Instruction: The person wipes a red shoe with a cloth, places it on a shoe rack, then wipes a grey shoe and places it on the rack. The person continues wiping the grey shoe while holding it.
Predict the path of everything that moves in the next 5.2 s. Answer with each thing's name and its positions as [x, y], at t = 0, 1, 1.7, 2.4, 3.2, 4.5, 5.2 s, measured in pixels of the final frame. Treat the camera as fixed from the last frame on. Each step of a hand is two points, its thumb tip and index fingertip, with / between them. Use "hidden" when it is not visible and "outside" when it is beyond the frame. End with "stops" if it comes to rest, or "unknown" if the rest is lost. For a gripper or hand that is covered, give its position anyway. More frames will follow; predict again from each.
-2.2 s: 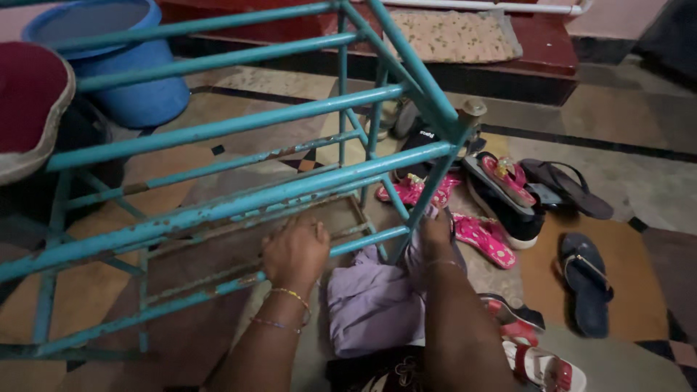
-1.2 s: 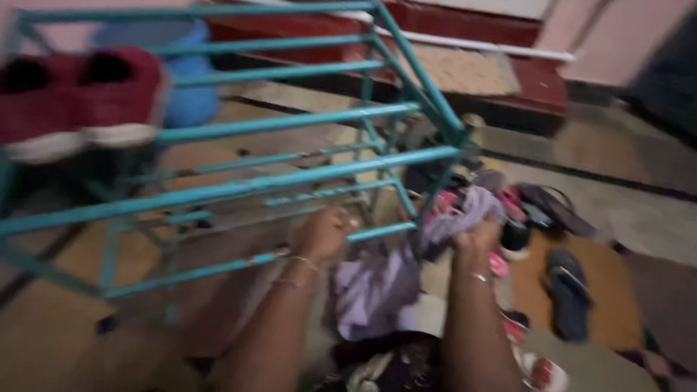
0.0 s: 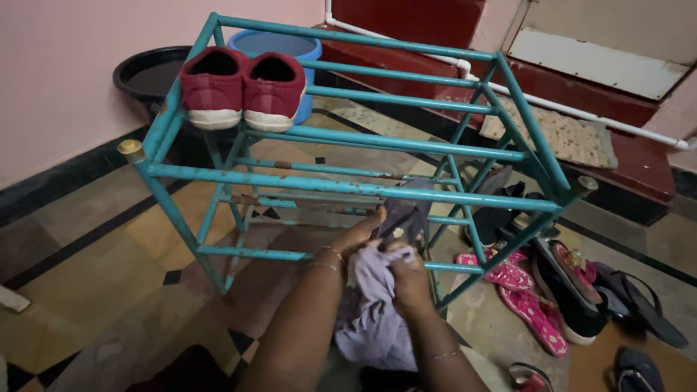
lavender cloth: [374, 305] [400, 309] [389, 329] [383, 334] [381, 334] [410, 314] [406, 311]
grey flip-flop with dark strap: [399, 226] [381, 241] [382, 239] [384, 243] [384, 246] [383, 263] [383, 263]
left hand: [380, 204]/[408, 208] [362, 197]/[393, 200] [366, 196]/[400, 208] [377, 202]/[387, 196] [369, 230]/[367, 203] [370, 239]/[375, 217] [371, 240]/[380, 218]
right hand: [388, 258]/[386, 251] [418, 236]/[431, 220] [383, 253]/[383, 236] [375, 257]/[392, 225] [383, 269]/[379, 236] [454, 242]/[447, 216] [405, 229]/[403, 209]

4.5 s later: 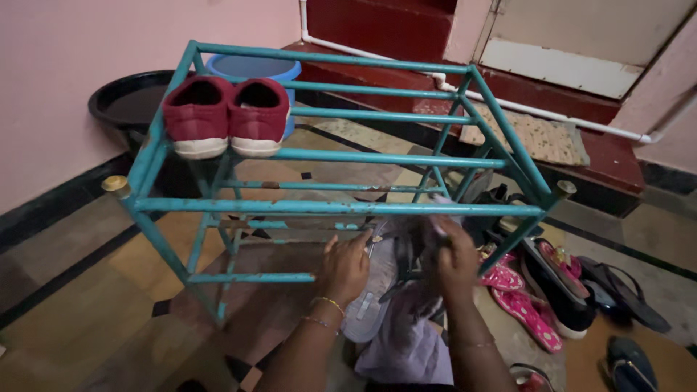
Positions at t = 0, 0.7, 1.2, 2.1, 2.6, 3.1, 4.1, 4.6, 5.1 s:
lavender cloth: [409, 327] [405, 324] [407, 322] [405, 328] [398, 327] [382, 334] stops
grey flip-flop with dark strap: [379, 277] [380, 277] [376, 278] [379, 255] [375, 261] [375, 252] [371, 252] [363, 245] [361, 239]
left hand: [365, 253]/[369, 231] [366, 254]/[374, 232] [371, 257]/[377, 234] [358, 240]/[361, 218] [358, 245]/[362, 223] [356, 243]/[357, 218] [351, 235]/[351, 213] [343, 230]/[343, 209] [338, 231]/[338, 207]
right hand: [448, 252]/[440, 227] [399, 242]/[396, 221] [403, 243]/[391, 224] [438, 260]/[423, 252] [404, 263]/[405, 239] [371, 280]/[367, 252] [387, 285]/[369, 264] [378, 287]/[358, 268] [378, 318]/[362, 309]

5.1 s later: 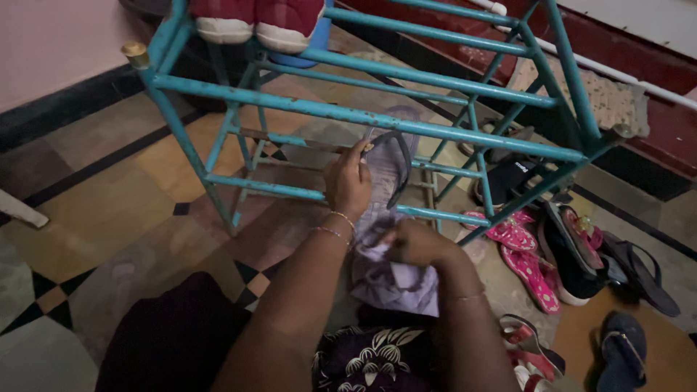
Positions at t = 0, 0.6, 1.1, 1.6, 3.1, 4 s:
lavender cloth: [394, 274] [393, 271] [410, 256] [404, 262] [406, 255] [408, 256]
grey flip-flop with dark strap: [384, 176] [383, 177] [387, 181] [383, 186] [389, 200] [394, 202]
left hand: [363, 165]/[366, 140] [364, 165]/[366, 142] [366, 167]/[369, 143] [368, 167]/[369, 146] [394, 192]/[386, 145] [394, 190]/[396, 155]
right hand: [390, 255]/[376, 245] [386, 242]/[377, 224] [437, 196]/[437, 180] [414, 220]/[405, 208] [419, 169]/[415, 144] [437, 171]/[430, 152]

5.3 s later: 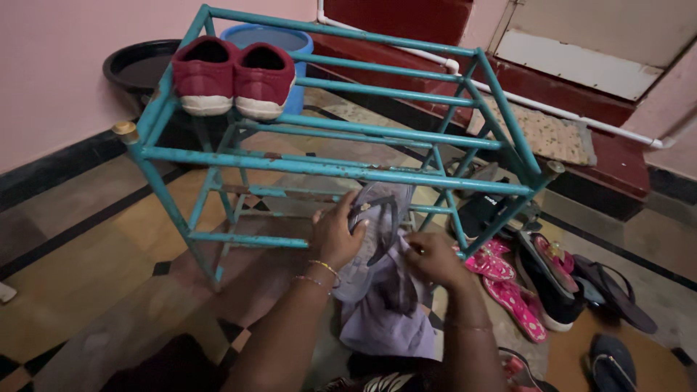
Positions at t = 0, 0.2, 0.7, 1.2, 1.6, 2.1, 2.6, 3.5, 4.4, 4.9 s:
lavender cloth: [389, 303] [397, 295] [369, 307] [374, 313] [369, 313] [369, 312] [370, 309] [380, 311] [385, 306] [367, 309]
grey flip-flop with dark strap: [370, 236] [368, 234] [368, 232] [365, 234] [363, 234] [362, 233] [364, 231] [370, 239] [361, 229] [360, 225]
left hand: [366, 225]/[353, 190] [364, 223]/[349, 189] [355, 221]/[357, 190] [360, 219]/[356, 189] [360, 218]/[356, 190] [359, 216]/[357, 197] [359, 215]/[350, 194] [367, 219]/[347, 191] [346, 206]/[334, 189] [350, 207]/[333, 188]
right hand: [412, 250]/[410, 248] [433, 238]/[432, 221] [368, 243]/[363, 220] [369, 237]/[362, 211] [359, 233]/[361, 207] [362, 233]/[363, 206] [363, 238]/[361, 212] [380, 251]/[363, 239] [411, 252]/[401, 247] [362, 248]/[361, 228]

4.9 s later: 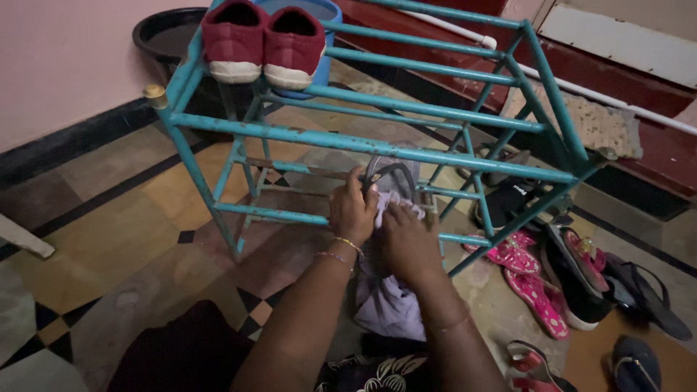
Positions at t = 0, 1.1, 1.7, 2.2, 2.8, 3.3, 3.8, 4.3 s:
left hand: [375, 188]/[359, 167] [381, 199]/[379, 179] [376, 200]/[377, 178] [375, 199]/[377, 179] [375, 203]/[380, 181] [376, 199]/[381, 181] [377, 198]/[377, 179] [380, 193]/[377, 178]
right hand: [387, 231]/[387, 210] [395, 216]/[393, 199] [391, 229]/[393, 198] [395, 238]/[390, 211] [399, 231]/[394, 203] [391, 228]/[394, 193] [388, 222]/[389, 189] [399, 233]/[388, 210]

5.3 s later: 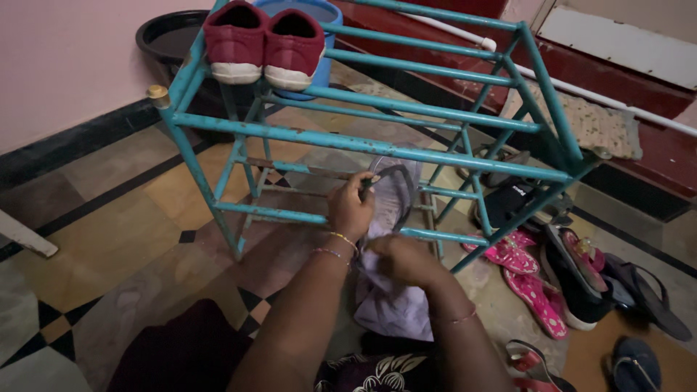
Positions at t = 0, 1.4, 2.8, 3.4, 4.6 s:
lavender cloth: [391, 294] [412, 272] [415, 280] [410, 287] [394, 293]
grey flip-flop with dark strap: [388, 209] [392, 227] [391, 223] stops
left hand: [372, 190]/[370, 175] [390, 213]/[386, 176] [383, 200]/[377, 169] stops
right hand: [378, 265]/[371, 253] [419, 209]/[415, 184] [431, 206]/[426, 192] [427, 218]/[422, 198] [397, 226]/[391, 201]

